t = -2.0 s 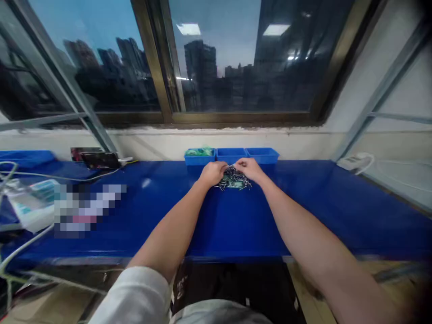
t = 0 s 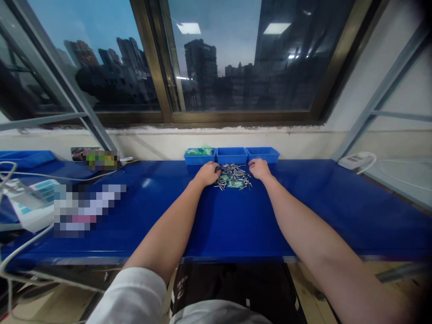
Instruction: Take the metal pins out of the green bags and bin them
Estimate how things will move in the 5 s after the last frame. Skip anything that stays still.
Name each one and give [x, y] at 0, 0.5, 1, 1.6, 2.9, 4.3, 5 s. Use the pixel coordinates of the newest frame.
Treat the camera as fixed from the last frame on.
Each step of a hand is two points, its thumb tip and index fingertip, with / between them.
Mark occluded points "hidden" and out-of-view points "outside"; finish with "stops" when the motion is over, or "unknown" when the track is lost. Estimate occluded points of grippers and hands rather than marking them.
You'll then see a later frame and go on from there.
left hand: [220, 171]/[220, 168] [221, 171]/[222, 168] [230, 169]/[230, 166] [228, 168]/[229, 172] [225, 169]/[221, 168] [221, 161]/[219, 156] [221, 165]/[216, 162]
right hand: [253, 169]/[247, 165] [252, 169]/[252, 169] [235, 164]/[232, 164] [230, 166]/[228, 163] [239, 171]/[238, 172] [237, 162]/[235, 157] [240, 164]/[240, 155]

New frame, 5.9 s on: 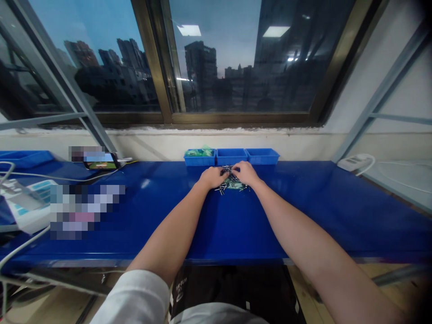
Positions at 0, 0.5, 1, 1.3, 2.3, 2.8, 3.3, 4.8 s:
small metal pin: hidden [228, 165] [229, 166] [239, 158] hidden hidden hidden hidden
left hand: [229, 173]/[224, 173] [228, 169]/[230, 167] [226, 168]/[227, 168] [225, 168]/[221, 158] [227, 170]/[222, 168] [228, 170]/[223, 170] [228, 170]/[225, 170] [224, 169]/[221, 163]
right hand: [233, 171]/[232, 171] [229, 165]/[228, 167] [231, 165]/[232, 167] [242, 162]/[241, 158] [243, 168]/[240, 165] [240, 170]/[238, 171] [238, 171]/[238, 172] [248, 163]/[251, 152]

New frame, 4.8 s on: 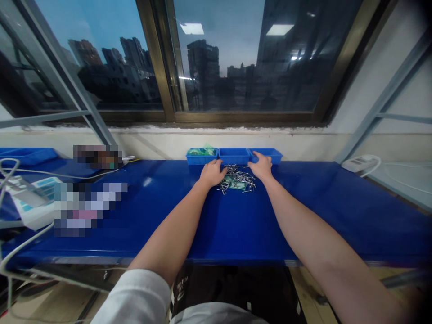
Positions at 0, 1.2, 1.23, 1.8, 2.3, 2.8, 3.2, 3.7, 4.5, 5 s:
small metal pin: hidden hidden hidden hidden [234, 167] [231, 166] [235, 158] hidden hidden hidden
left hand: [226, 169]/[223, 162] [230, 172]/[223, 167] [230, 172]/[223, 167] [231, 172]/[224, 169] [231, 170]/[232, 167] [230, 168]/[231, 169] [227, 165]/[228, 162] [222, 168]/[221, 163] [225, 170]/[223, 165] [229, 172]/[225, 169]
right hand: [250, 162]/[253, 152] [244, 170]/[244, 168] [244, 170]/[244, 169] [246, 170]/[245, 171] [237, 166]/[234, 167] [233, 169]/[231, 169] [240, 162]/[238, 160] [251, 162]/[253, 153] [237, 168]/[242, 154] [237, 171]/[238, 171]

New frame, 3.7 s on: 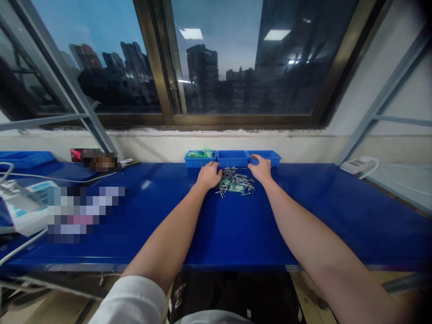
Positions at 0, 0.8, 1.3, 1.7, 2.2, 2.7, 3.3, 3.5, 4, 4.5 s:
left hand: [221, 170]/[220, 166] [223, 173]/[222, 167] [228, 174]/[224, 171] [228, 174]/[225, 171] [229, 171]/[232, 168] [228, 170]/[229, 171] [223, 170]/[221, 159] [223, 171]/[221, 162] [228, 172]/[223, 165] [231, 174]/[225, 167]
right hand: [250, 165]/[251, 155] [236, 170]/[241, 156] [236, 173]/[237, 173] [236, 173]/[235, 175] [231, 169]/[231, 170] [235, 165]/[235, 168] [252, 164]/[253, 155] [252, 166]/[254, 155] [244, 169]/[243, 165] [240, 174]/[239, 175]

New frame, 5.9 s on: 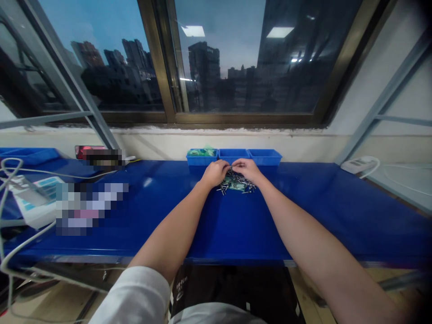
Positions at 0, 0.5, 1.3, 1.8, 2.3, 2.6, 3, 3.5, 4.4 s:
left hand: [230, 167]/[230, 167] [230, 168]/[228, 160] [226, 170]/[225, 163] [226, 171]/[225, 165] [234, 175]/[231, 171] [236, 179]/[232, 171] [235, 179]/[234, 172] [233, 175]/[233, 170] [229, 166]/[230, 168]
right hand: [232, 169]/[232, 166] [240, 167]/[235, 161] [245, 171]/[243, 155] [244, 168]/[246, 156] [234, 175]/[236, 174] [234, 174]/[235, 174] [233, 173]/[236, 176] [232, 168]/[231, 169] [233, 163]/[232, 164]

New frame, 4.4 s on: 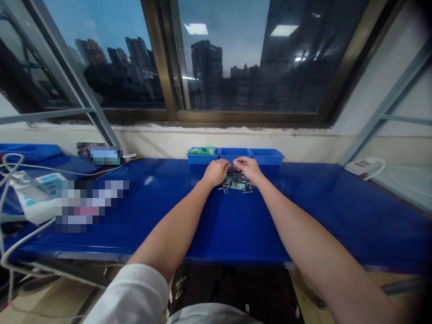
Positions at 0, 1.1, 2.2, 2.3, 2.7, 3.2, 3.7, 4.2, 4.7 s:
left hand: [230, 165]/[231, 167] [229, 171]/[229, 166] [234, 176]/[232, 173] [234, 176]/[232, 173] [235, 176]/[232, 173] [230, 168]/[231, 170] [230, 166]/[232, 161] [231, 171]/[229, 166] [235, 177]/[231, 170]
right hand: [234, 162]/[233, 164] [239, 167]/[244, 152] [235, 175]/[234, 175] [235, 175]/[234, 175] [235, 174]/[233, 176] [233, 165]/[234, 166] [240, 163]/[238, 163] [253, 162]/[256, 152] [233, 174]/[237, 169]

